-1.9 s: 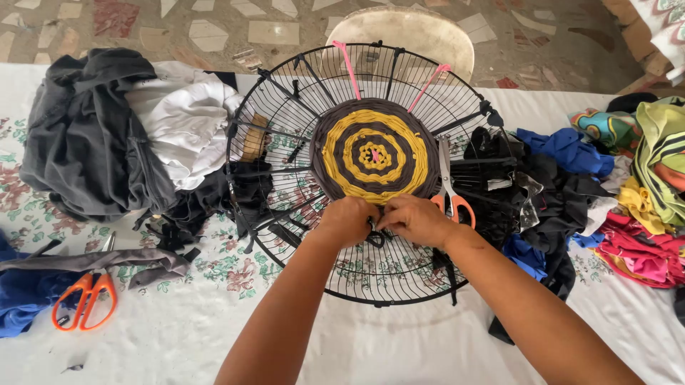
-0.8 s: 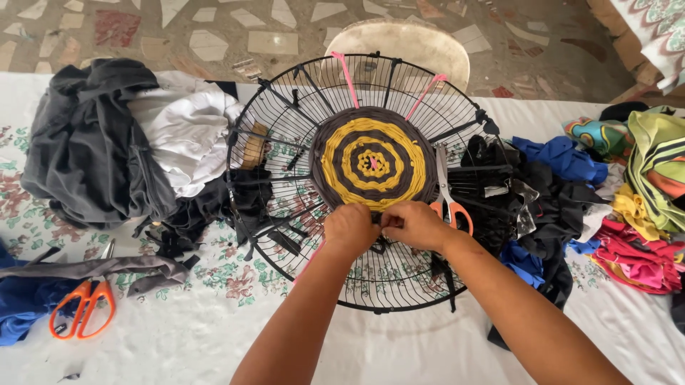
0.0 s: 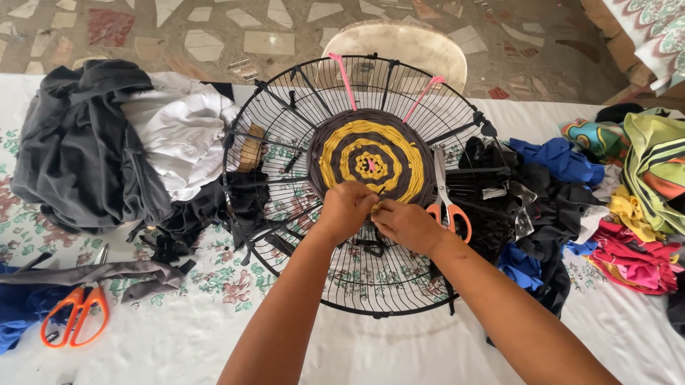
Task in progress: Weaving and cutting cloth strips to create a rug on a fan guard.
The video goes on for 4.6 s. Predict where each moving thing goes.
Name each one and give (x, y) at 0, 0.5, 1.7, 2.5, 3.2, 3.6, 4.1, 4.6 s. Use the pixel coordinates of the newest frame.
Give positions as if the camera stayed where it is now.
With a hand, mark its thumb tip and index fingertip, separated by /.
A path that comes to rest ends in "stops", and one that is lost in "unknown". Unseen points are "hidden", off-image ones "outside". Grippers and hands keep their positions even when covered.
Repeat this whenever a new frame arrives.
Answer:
left hand: (375, 199)/(371, 196) (367, 209)/(360, 183) (366, 209)/(355, 191) (372, 214)/(359, 197) (371, 209)/(372, 208) (365, 199)/(353, 207) (364, 219)/(356, 215) (360, 210)/(359, 206)
right hand: (376, 223)/(373, 216) (378, 220)/(381, 214) (377, 223)/(380, 216) (382, 225)/(384, 220) (388, 239)/(389, 237) (380, 241)/(378, 238) (385, 226)/(382, 220) (387, 222)/(380, 218)

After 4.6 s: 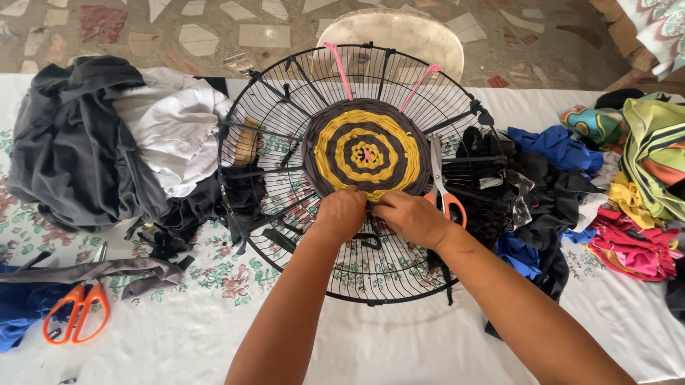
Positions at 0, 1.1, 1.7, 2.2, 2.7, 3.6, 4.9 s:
left hand: (358, 207)/(356, 203) (361, 211)/(365, 211) (367, 213)/(358, 214) (360, 213)/(361, 211) (358, 217)/(359, 210) (353, 215)/(343, 216) (363, 223)/(368, 218)
right hand: (385, 218)/(378, 214) (375, 234)/(371, 229) (369, 202)/(366, 196) (368, 197)/(367, 198) (367, 215)/(361, 195) (374, 218)/(378, 215) (373, 205)/(369, 205)

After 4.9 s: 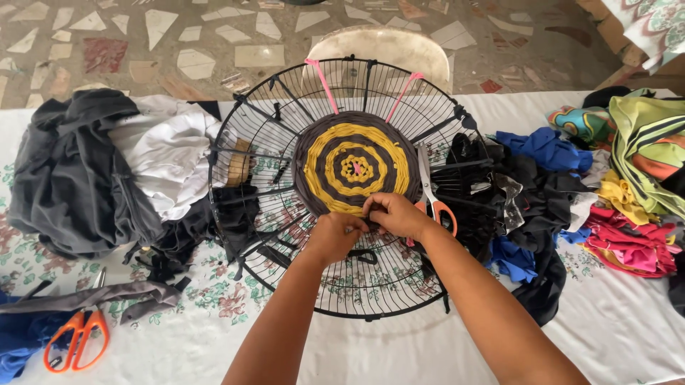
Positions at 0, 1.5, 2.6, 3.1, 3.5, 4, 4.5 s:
left hand: (360, 233)/(364, 228) (364, 235)/(358, 229) (359, 228)/(349, 226) stops
right hand: (369, 215)/(366, 215) (363, 215)/(364, 212) (363, 237)/(359, 224) (366, 233)/(366, 229) (365, 225)/(363, 223) (365, 234)/(363, 229) (366, 227)/(363, 225)

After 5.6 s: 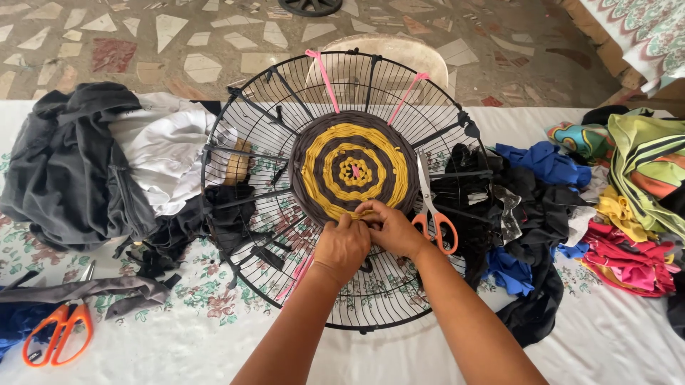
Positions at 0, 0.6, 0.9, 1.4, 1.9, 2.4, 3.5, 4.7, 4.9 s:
thin black cloth strip: (361, 219) (347, 217) (350, 217) (349, 217) (350, 218) (350, 219) (358, 227) stops
left hand: (359, 239)/(356, 232) (354, 226)/(352, 231) (359, 226)/(357, 234) (357, 226)/(354, 234) (355, 226)/(353, 232) (356, 226)/(353, 233) (360, 233)/(357, 239) (357, 237)/(356, 245) (354, 233)/(354, 242)
right hand: (361, 231)/(357, 214) (359, 232)/(362, 227) (361, 238)/(364, 230) stops

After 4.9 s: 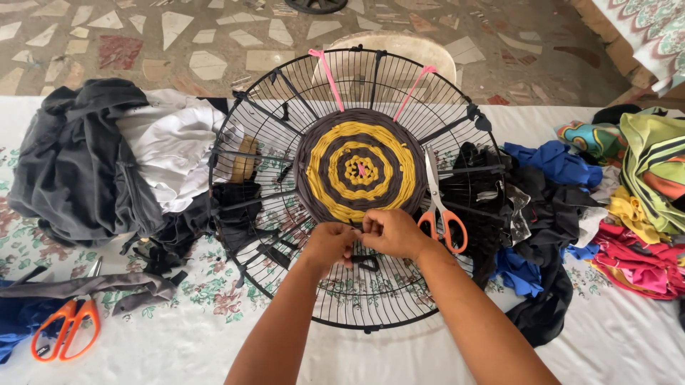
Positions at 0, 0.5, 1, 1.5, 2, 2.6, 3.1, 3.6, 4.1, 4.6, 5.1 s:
thin black cloth strip: (359, 230) (363, 229) (363, 230) (364, 230) (364, 230) (363, 230) (362, 230) (365, 230) (371, 228) (363, 225) (378, 226)
left hand: (358, 232)/(358, 241) (359, 233)/(354, 242) (353, 230)/(350, 237) (355, 232)/(347, 240) (355, 232)/(347, 242) (352, 230)/(348, 240) (350, 229)/(348, 236) (354, 234)/(351, 240) (367, 235)/(361, 229) (347, 226)/(355, 217) (376, 234)/(374, 224)
right hand: (359, 238)/(369, 234) (369, 233)/(372, 237) (374, 231)/(379, 236) (374, 229)/(380, 237) (374, 228)/(380, 237) (373, 228)/(381, 235) (374, 227)/(380, 236) (375, 219)/(383, 232) (374, 226)/(373, 230) (376, 231)/(378, 231) (386, 227)/(387, 225)

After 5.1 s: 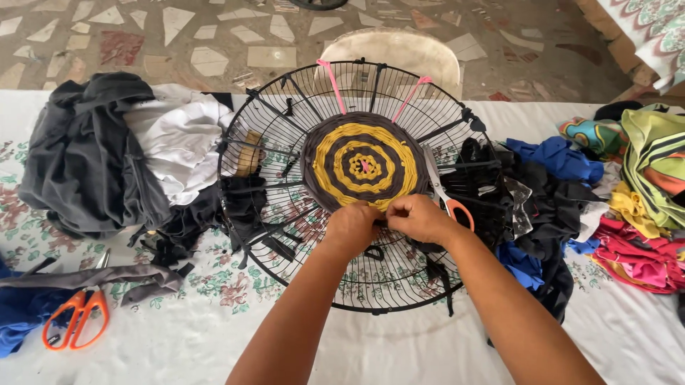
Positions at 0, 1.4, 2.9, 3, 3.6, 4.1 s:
left hand: (379, 229)/(378, 219) (367, 232)/(368, 223) (363, 242)/(370, 230) (364, 242)/(371, 230) (363, 241)/(374, 229) (366, 237)/(374, 227)
right hand: (390, 222)/(390, 220) (387, 213)/(383, 214) (394, 209)/(388, 205) (395, 208)/(389, 204) (400, 203)/(396, 198) (393, 203)/(391, 202)

